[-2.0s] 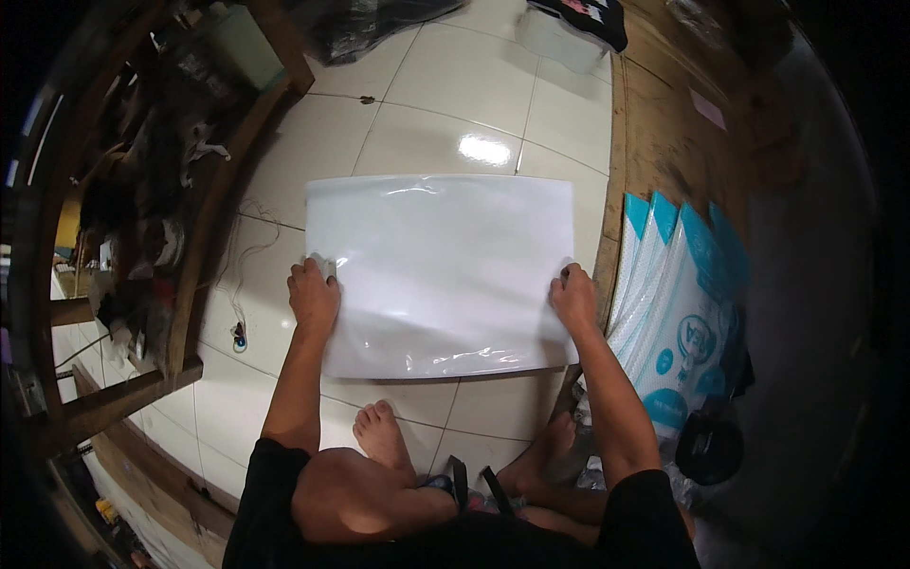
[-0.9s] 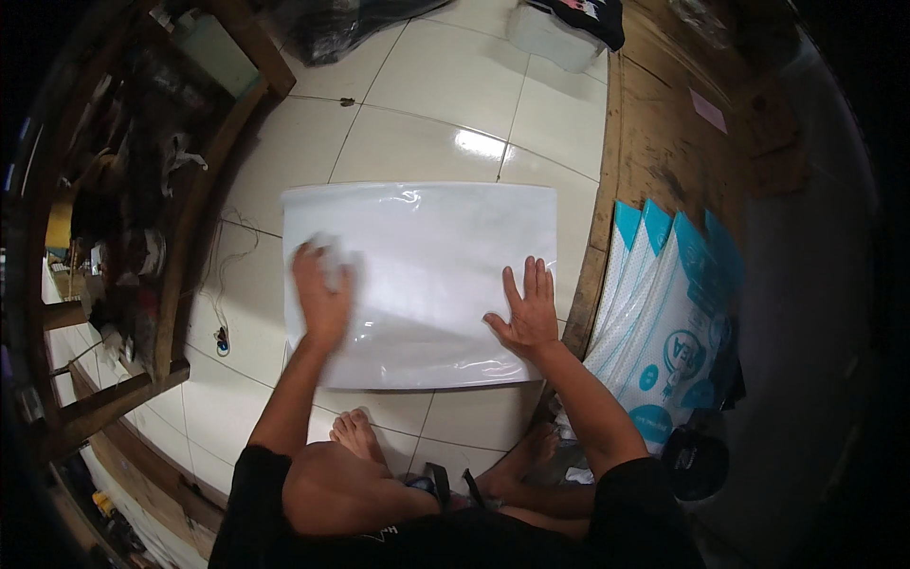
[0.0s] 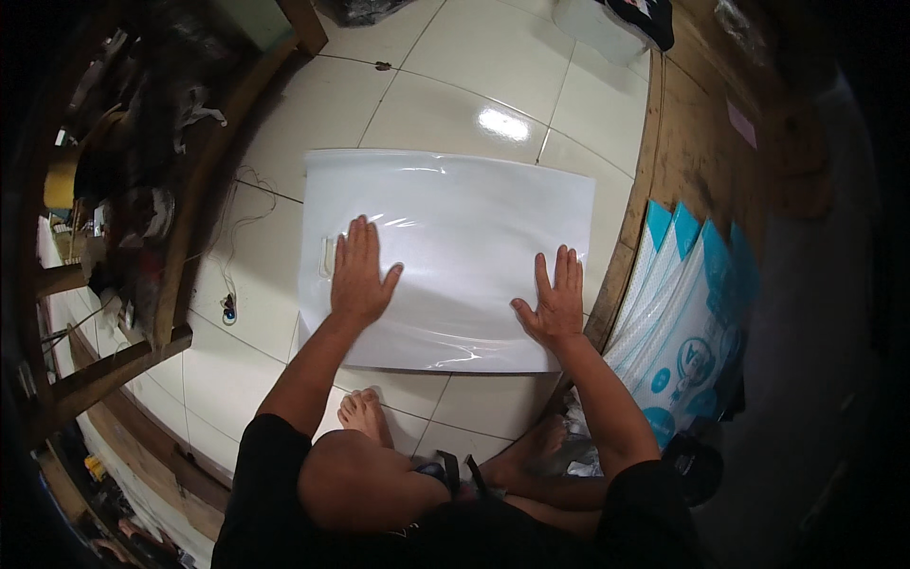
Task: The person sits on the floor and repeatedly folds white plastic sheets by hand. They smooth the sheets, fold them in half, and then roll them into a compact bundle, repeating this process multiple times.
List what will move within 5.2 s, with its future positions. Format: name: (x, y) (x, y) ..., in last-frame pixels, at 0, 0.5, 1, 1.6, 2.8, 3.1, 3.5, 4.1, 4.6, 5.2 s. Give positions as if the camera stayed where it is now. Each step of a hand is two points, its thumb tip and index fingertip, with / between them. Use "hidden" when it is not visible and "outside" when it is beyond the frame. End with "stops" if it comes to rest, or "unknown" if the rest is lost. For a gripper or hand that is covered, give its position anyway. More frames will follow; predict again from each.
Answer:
left hand: (403, 266)/(375, 224) (394, 266)/(367, 224) (384, 282)/(359, 233) (542, 245)/(535, 191) (469, 206)/(461, 193) (447, 202)/(435, 189) (426, 215)/(415, 192) (386, 257)/(369, 222) (387, 248)/(369, 213) (384, 246)/(369, 214)
right hand: (514, 301)/(541, 255) (520, 252)/(552, 206) (516, 238)/(543, 187) (518, 244)/(537, 191) (520, 242)/(543, 191) (518, 243)/(541, 193) (519, 239)/(542, 188) (516, 238)/(540, 187) (506, 326)/(531, 277) (498, 338)/(524, 291)

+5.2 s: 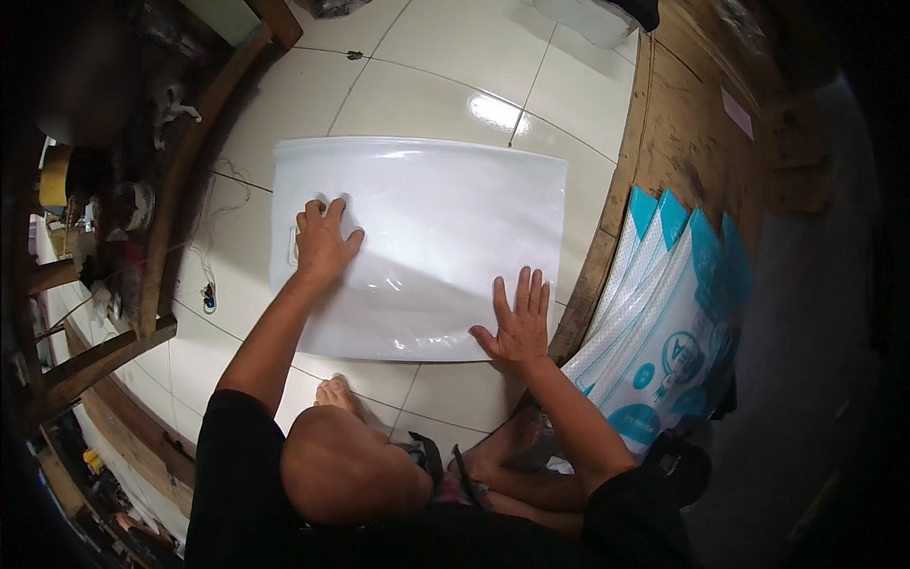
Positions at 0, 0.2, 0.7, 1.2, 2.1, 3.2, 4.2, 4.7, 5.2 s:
stack of white plastic bags: (418, 246) (418, 246) (418, 246) (418, 246) (418, 246) (424, 246) (418, 246) (384, 248) (385, 250)
left hand: (357, 235)/(342, 203) (446, 300)/(444, 283) (404, 350)/(398, 323) (366, 328)/(360, 310) (405, 305)/(405, 273) (309, 228)/(281, 214) (309, 215)/(314, 227) (306, 217)/(308, 222) (308, 226)/(309, 232)

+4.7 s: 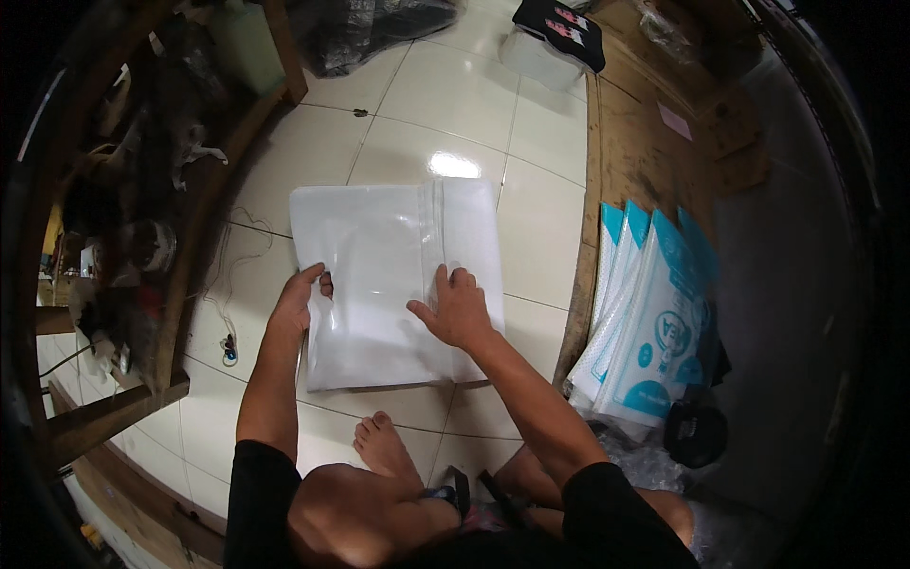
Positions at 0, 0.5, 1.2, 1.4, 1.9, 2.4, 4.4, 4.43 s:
stack of white plastic bags: (405, 286) (403, 290) (363, 303) (366, 313) (374, 286) (425, 245) (360, 265) (360, 264)
left hand: (322, 266)/(324, 271) (325, 275)/(325, 281) (338, 298)/(342, 297) (342, 310)/(341, 306) (359, 292)/(354, 285) (370, 323)/(351, 288) (342, 339)/(322, 297) (340, 335)/(320, 294)
right hand: (430, 297)/(450, 263) (481, 275)/(497, 252) (367, 346)/(372, 307) (391, 305)/(417, 264) (406, 278)/(418, 253) (477, 277)/(474, 233) (321, 307)/(308, 159) (319, 314)/(303, 169)

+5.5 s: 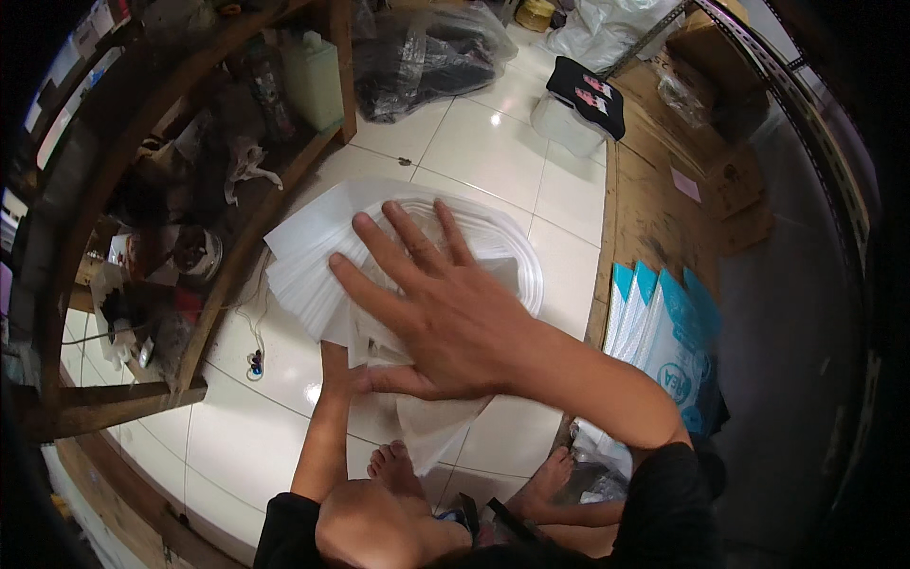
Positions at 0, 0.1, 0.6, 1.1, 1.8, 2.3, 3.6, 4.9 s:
stack of white plastic bags: (412, 292) (394, 298) (410, 313) (429, 306) (431, 304) (456, 341) (415, 320) (417, 319)
left hand: (371, 328)/(361, 301) (359, 326)/(349, 298) (380, 339)/(369, 307) (385, 337)/(382, 311) (396, 344)/(395, 318) (396, 383)/(401, 386) (332, 362)/(331, 366) (333, 359)/(335, 359)
right hand: (360, 406)/(341, 244) (357, 366)/(351, 213) (358, 267)/(369, 159) (497, 294)/(531, 235) (504, 263)/(518, 252) (547, 295)/(548, 280) (475, 277)/(468, 269) (517, 268)/(515, 255)

